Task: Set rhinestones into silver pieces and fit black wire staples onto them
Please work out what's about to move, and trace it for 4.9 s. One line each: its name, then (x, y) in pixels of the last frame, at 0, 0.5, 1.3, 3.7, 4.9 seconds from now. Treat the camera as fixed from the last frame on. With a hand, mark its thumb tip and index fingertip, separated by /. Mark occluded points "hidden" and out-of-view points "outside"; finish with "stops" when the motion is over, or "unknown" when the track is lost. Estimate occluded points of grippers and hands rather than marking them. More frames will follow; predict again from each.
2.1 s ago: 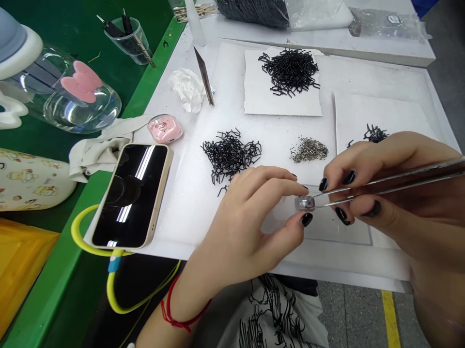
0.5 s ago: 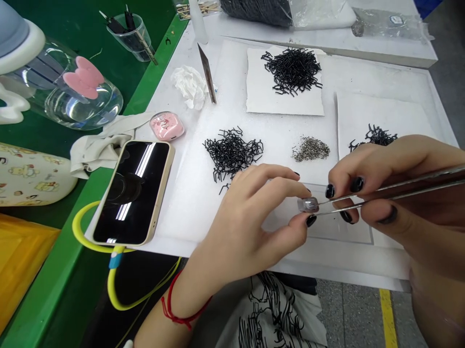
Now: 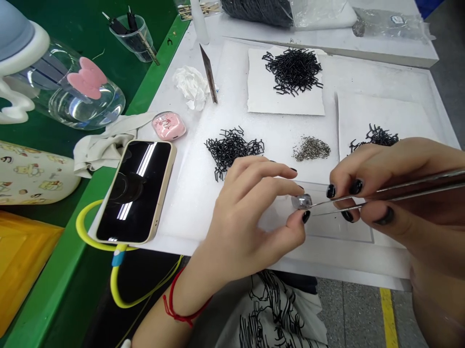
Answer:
long steel tweezers: (392, 190) (395, 197) (399, 218) hidden hidden
right hand: (349, 211)/(365, 205) (349, 217)/(362, 205) (335, 238)/(351, 246) unknown

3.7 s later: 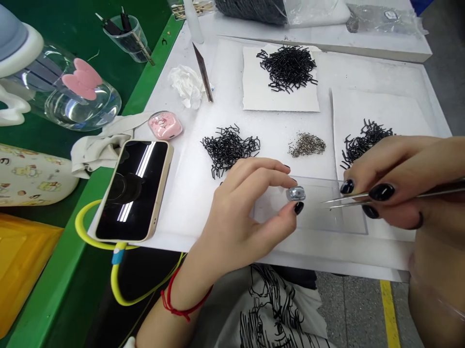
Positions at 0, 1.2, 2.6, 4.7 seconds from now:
small shiny silver piece: (296, 194) (303, 193) (224, 260) outside
long steel tweezers: hidden (414, 191) (378, 135) (356, 148)
left hand: (289, 201)/(295, 189) (296, 195)/(306, 196) (214, 275)/(215, 261) outside

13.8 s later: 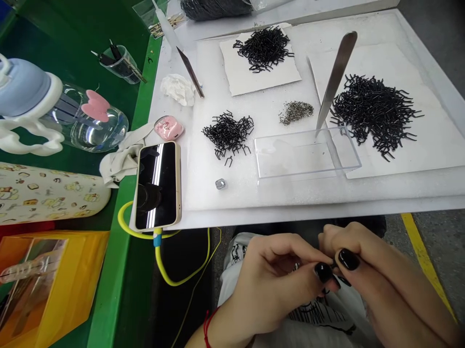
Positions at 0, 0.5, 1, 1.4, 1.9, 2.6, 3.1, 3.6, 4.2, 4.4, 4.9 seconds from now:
small shiny silver piece: (220, 184) (220, 184) (239, 168) (292, 156) (292, 158) (292, 160) (293, 159) (294, 160) (295, 158) stops
long steel tweezers: (335, 82) (335, 82) (340, 74) (344, 69) (419, 11) (412, 24) hidden hidden (397, 39) (387, 55) (385, 65)
left hand: (346, 269)/(347, 275) (219, 197)/(206, 177) (231, 178)/(236, 171) (281, 167)/(290, 155) (286, 169)/(289, 156) (289, 172)/(289, 158) (292, 171)/(289, 159) (296, 171)/(290, 159) (293, 165)/(291, 154) (295, 165)/(291, 153) (298, 162)/(291, 152)

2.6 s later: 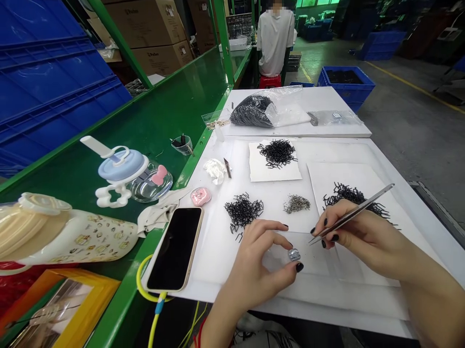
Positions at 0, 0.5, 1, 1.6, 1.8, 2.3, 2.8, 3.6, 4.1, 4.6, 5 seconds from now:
long steel tweezers: (352, 214) (359, 217) (344, 224) (350, 212) (347, 216) (348, 219) (354, 216) (351, 216) (355, 223) (342, 217) (340, 222)
left hand: (291, 263)/(291, 254) (293, 263)/(291, 254) (296, 265)/(291, 254) (294, 260)/(292, 252) (295, 261)/(292, 251) (297, 259)/(292, 250) stops
right hand: (329, 229)/(326, 233) (331, 234)/(332, 237) (321, 237)/(321, 244) (331, 240)/(328, 241) (331, 244)/(325, 246) (329, 246)/(320, 244) (325, 245)/(324, 246) (336, 246)/(331, 246) (334, 245)/(339, 254) (335, 238)/(338, 245) (324, 245)/(325, 254)

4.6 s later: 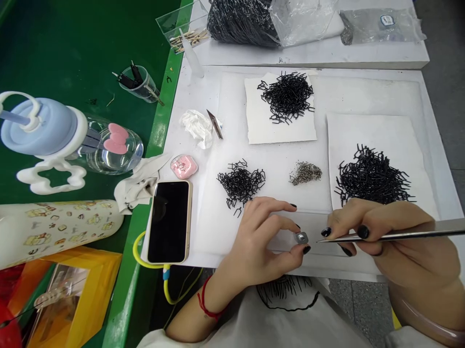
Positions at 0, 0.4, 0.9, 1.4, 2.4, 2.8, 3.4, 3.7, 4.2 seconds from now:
long steel tweezers: (394, 234) (387, 237) (386, 237) (390, 235) (400, 234) (397, 234) (383, 238) (383, 237) (382, 241)
right hand: (361, 243)/(365, 253) (341, 244)/(344, 259) (338, 243)/(343, 259) (355, 245)/(357, 251) (361, 237)/(363, 255) (365, 232)/(366, 249) (342, 247)/(342, 253) stops

